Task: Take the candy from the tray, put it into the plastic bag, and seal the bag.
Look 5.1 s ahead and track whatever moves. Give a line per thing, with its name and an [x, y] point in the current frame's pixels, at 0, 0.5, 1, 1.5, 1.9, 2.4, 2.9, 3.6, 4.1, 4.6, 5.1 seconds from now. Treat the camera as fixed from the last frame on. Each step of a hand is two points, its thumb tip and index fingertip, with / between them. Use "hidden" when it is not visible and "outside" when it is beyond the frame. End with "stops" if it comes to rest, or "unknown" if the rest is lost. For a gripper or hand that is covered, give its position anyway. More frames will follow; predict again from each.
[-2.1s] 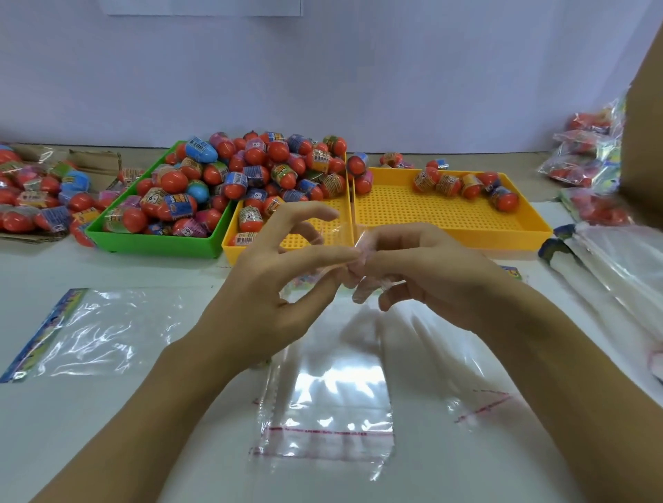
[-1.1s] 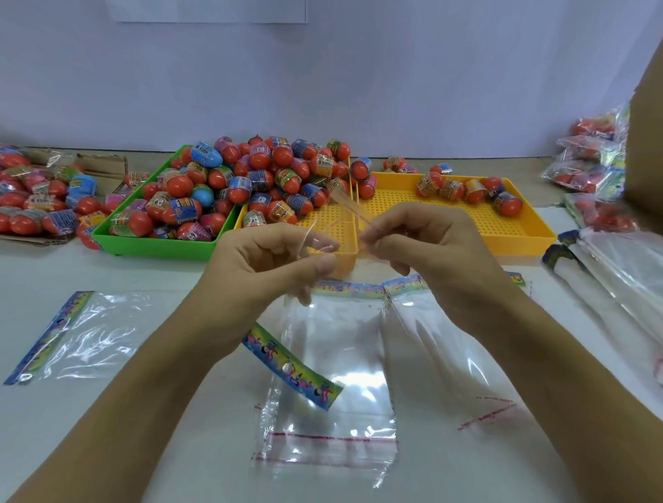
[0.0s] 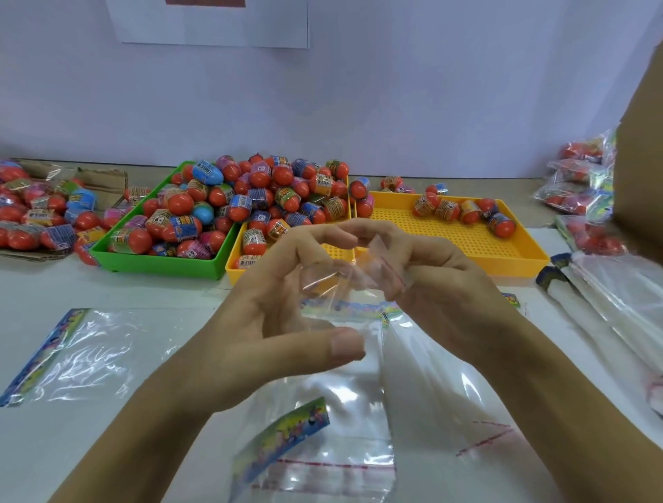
clear plastic bag with colorful header: [316, 347] [322, 308] [274, 271] [245, 256] [262, 262] [212, 232] [254, 248] [210, 235] [246, 252] [243, 245] [242, 258]
red candy egg with blue label: [298, 221] [298, 221] [296, 222] [296, 193] [284, 249] [197, 244] hidden hidden hidden hidden hidden
red candy egg with green label: hidden hidden hidden hidden hidden [311, 257] [298, 192] [202, 255] hidden hidden hidden
red candy egg with pink label: hidden hidden hidden hidden hidden hidden hidden hidden hidden [301, 191] [244, 259]
left hand: [365, 347]/[343, 289] [329, 356]/[347, 301] [284, 302]/[263, 274] [262, 287]/[254, 258] [284, 286]/[266, 259] [238, 253]/[184, 227] [277, 280]/[252, 250] [239, 248]/[195, 224] [258, 281]/[235, 250] [252, 283]/[230, 250] [262, 280]/[242, 249]
right hand: [373, 283]/[384, 295] [339, 303]/[342, 259] [313, 216]/[296, 204] [295, 208]/[310, 179] [304, 236]/[288, 232] [305, 245]/[309, 237] [307, 194]/[319, 179] [313, 180]/[288, 180] [287, 246]/[289, 213] [300, 193]/[309, 181] [246, 247]/[254, 245]

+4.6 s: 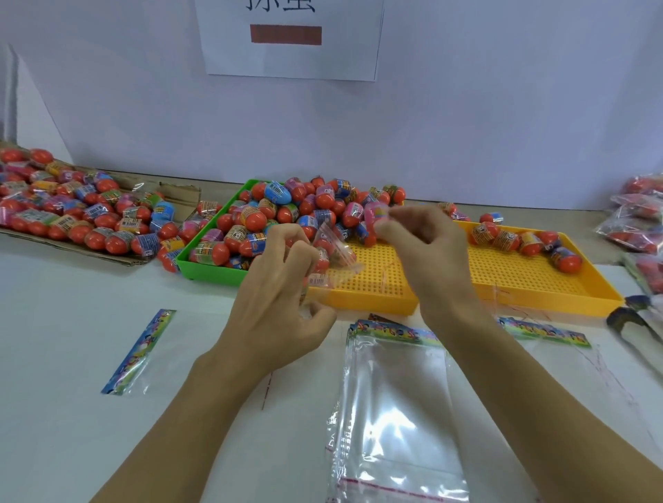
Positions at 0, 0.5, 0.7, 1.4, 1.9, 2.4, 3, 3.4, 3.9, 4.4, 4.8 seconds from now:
clear plastic bag with colorful header: [321, 264] [326, 279] [327, 284] [316, 273] [316, 274] [319, 280] [332, 282] [344, 300] [364, 284] stops
red candy egg with green label: hidden hidden hidden hidden hidden hidden hidden hidden [376, 316] [384, 309] [385, 305]
red candy egg with pink label: [376, 217] [327, 280] [322, 299] [304, 291] [300, 294] [312, 291] [316, 296] [338, 291] [364, 284] [364, 282] [361, 275]
red candy egg with orange label: hidden hidden hidden hidden [349, 241] [345, 250] [337, 273] [332, 300] [366, 239] [385, 243] [380, 234]
left hand: [324, 301]/[313, 269] [336, 300]/[329, 270] [351, 301]/[334, 275] [322, 289]/[311, 268] [319, 292]/[307, 286] [342, 295]/[321, 266] [353, 291]/[334, 268] [366, 312]/[350, 271] [336, 254]/[356, 246] [337, 247]/[351, 251] [328, 238]/[342, 241]
right hand: [375, 218]/[384, 208] [334, 269]/[337, 267] [332, 278]/[322, 290] [338, 267]/[335, 244] [346, 248]/[351, 228] [347, 251]/[354, 247] [359, 265]/[340, 259] [352, 278]/[344, 247] [389, 240]/[400, 216] [416, 229]/[400, 233] [416, 212]/[384, 236]

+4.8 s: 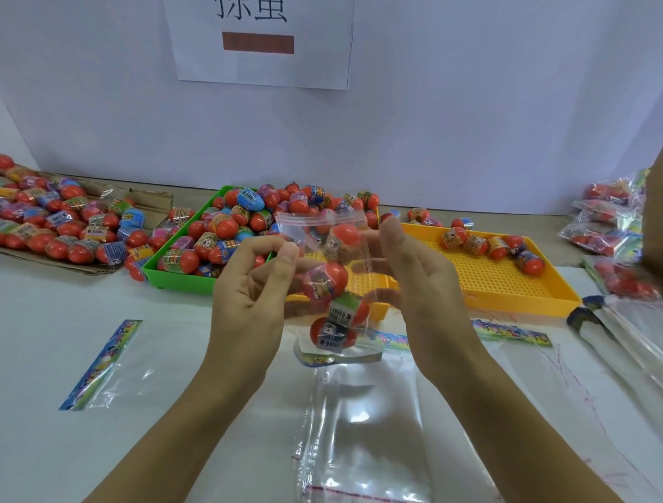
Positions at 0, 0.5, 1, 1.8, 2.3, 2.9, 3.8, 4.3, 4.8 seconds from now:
clear plastic bag with colorful header: [331, 288] [312, 278] [331, 255] [326, 261] [335, 267] [325, 287] [306, 298] [315, 297] [328, 306]
red candy egg with blue label: [331, 334] [315, 327] [332, 290] [306, 298] [319, 307] [298, 328] hidden hidden [303, 347]
red candy egg with green label: [348, 311] [352, 285] [355, 260] [347, 275] [341, 300] [333, 332] [315, 337] [329, 320] [334, 343]
red candy egg with pink label: [325, 282] [320, 266] [316, 250] [309, 262] [318, 270] [314, 282] [281, 302] [291, 307] [316, 314]
red candy egg with orange label: [343, 242] [303, 242] [353, 205] hidden hidden [359, 256] [359, 206] [335, 256] [335, 288]
left hand: [292, 246]/[305, 248] [311, 278]/[287, 246] [349, 299]/[346, 262] [346, 310]/[343, 268] [335, 281]/[333, 260] [331, 268]/[326, 259] [299, 291]/[303, 279] [306, 291]/[319, 296] [327, 280]/[341, 272]
right hand: [376, 220]/[349, 243] [318, 290]/[316, 285] [341, 262]/[333, 244] [328, 288]/[330, 259] [332, 291]/[336, 287] [320, 296]/[324, 303] [362, 200]/[369, 194] [346, 257]/[337, 226] [333, 263]/[374, 210]

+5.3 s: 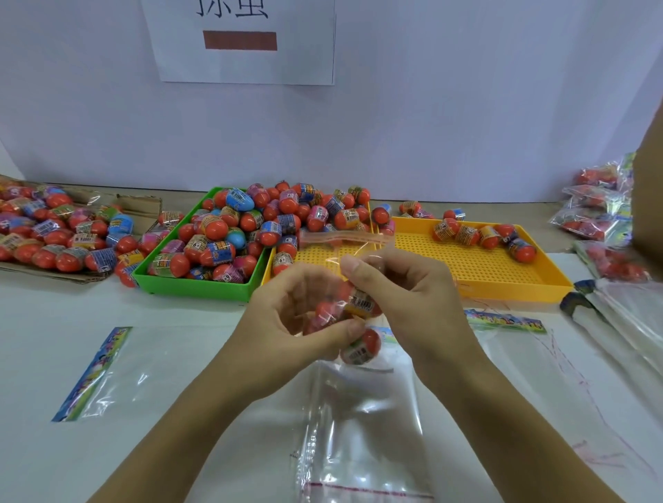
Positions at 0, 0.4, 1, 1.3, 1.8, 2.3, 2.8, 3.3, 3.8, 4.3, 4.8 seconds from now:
clear plastic bag with colorful header: [344, 303] [334, 308] [333, 308] [331, 302] [332, 302] [346, 306] [340, 318] [323, 334] [320, 352] [318, 360] [323, 363]
red candy egg with blue label: [305, 352] [314, 358] [311, 351] [311, 343] [317, 346] [323, 345] [312, 357] [289, 376] hidden hidden hidden
red candy egg with green label: [360, 347] [357, 351] [355, 348] [353, 340] [349, 335] [366, 347] [353, 365] [323, 389] [306, 399] [298, 408] [304, 408]
red candy egg with pink label: [325, 318] [328, 323] [326, 317] [322, 311] [309, 300] [328, 302] [320, 317] [306, 337] [310, 352] [314, 352] [318, 351]
red candy egg with orange label: [362, 301] [360, 302] [355, 296] [347, 290] [345, 284] [366, 308] [359, 325] [342, 355] [332, 376] [327, 383] [332, 382]
left hand: [363, 329]/[344, 282] [352, 311]/[346, 284] [308, 249]/[336, 273] [288, 254]/[320, 260] [342, 318]/[321, 264] [330, 269]/[338, 270] [319, 271]/[323, 280] [319, 267]/[333, 273] [334, 288]/[352, 301] [339, 289]/[357, 291] [340, 285]/[362, 288]
right hand: [343, 255]/[341, 277] [342, 264]/[341, 285] [350, 273]/[347, 286] [347, 279]/[336, 289] [341, 287]/[331, 283] [353, 281]/[355, 289] [365, 257]/[362, 280] [369, 259]/[376, 239] [342, 284]/[343, 275] [352, 281]/[355, 296] [356, 274]/[347, 285]

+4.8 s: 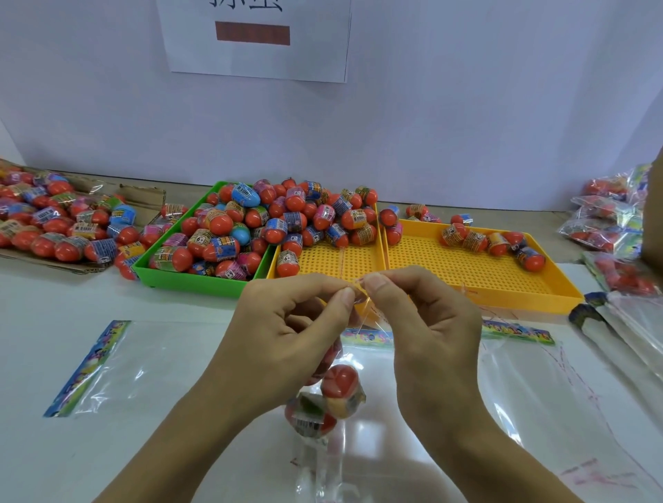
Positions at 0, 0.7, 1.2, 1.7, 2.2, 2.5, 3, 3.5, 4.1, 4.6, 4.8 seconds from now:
clear plastic bag with colorful header: [331, 368] [317, 365] [317, 367] [319, 314] [288, 286] [296, 293] [305, 303] [325, 310] [334, 311] stops
red candy egg with blue label: hidden hidden hidden [290, 352] [268, 324] [276, 332] [283, 338] [303, 346] [312, 350] [317, 352] [311, 346]
red candy egg with green label: [311, 416] [294, 410] [289, 409] [327, 361] [304, 327] [313, 338] [320, 344] [340, 351] [350, 353] [354, 356] [347, 349]
red candy egg with pink label: [326, 356] hidden hidden [301, 308] [259, 282] [270, 290] [279, 297] [298, 303] [307, 307] [314, 309] [311, 304]
red candy egg with orange label: [342, 390] [327, 385] [322, 385] [339, 321] [300, 287] [310, 299] [318, 305] [339, 311] [347, 313] [353, 315] [347, 310]
thin peel-off adhesive liner strip: [360, 290] [350, 290] [353, 295] [438, 247] [426, 301] [417, 298] [418, 288] hidden hidden hidden hidden
left hand: [353, 288]/[375, 292] [342, 291]/[361, 287] [348, 301]/[355, 303] [298, 241]/[316, 241] [228, 224]/[249, 216] [245, 229]/[270, 226] [258, 238]/[280, 241] [277, 248]/[300, 251] [287, 252]/[309, 254] [294, 254]/[314, 254] [307, 253]/[318, 248]
right hand: [369, 277]/[358, 288] [351, 287]/[360, 269] [360, 291]/[364, 298] [477, 231]/[481, 249] [448, 285]/[436, 274] [410, 295]/[440, 314] [441, 290]/[413, 265] [413, 256]/[413, 299] [414, 245]/[402, 280] [377, 292]/[368, 292] [382, 275]/[374, 290]

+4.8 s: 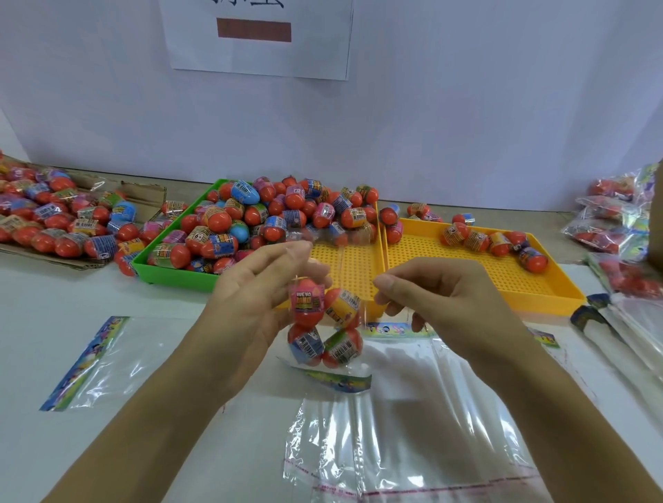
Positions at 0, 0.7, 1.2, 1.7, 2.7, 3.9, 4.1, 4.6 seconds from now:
clear plastic bag with colorful header: [329, 311] [339, 309] [348, 311] [354, 328] [351, 319] [346, 296] [393, 260] hidden
red candy egg with blue label: [306, 344] [319, 343] [329, 340] [332, 348] [332, 346] [328, 320] [379, 287] hidden
red candy egg with green label: [342, 347] [360, 346] [369, 339] [379, 347] [373, 342] [374, 317] [422, 278] hidden
red candy egg with pink label: [307, 302] [319, 292] [327, 294] [330, 296] [328, 296] [326, 271] [369, 247] hidden
red candy egg with orange label: [343, 308] [360, 302] [365, 297] [374, 300] hidden [377, 279] [417, 240] hidden
left hand: [302, 250]/[315, 246] [314, 272]/[330, 260] [310, 275]/[327, 262] [309, 275]/[333, 264] [348, 312]/[337, 292] [316, 278]/[310, 213] [278, 249]/[307, 242] [380, 346]/[366, 347]
right hand: [379, 274]/[371, 288] [382, 276]/[382, 286] [392, 278]/[377, 269] [400, 281]/[384, 270] [362, 301]/[376, 277] [373, 293]/[372, 251] [411, 266]/[419, 226] [537, 169]/[546, 139]

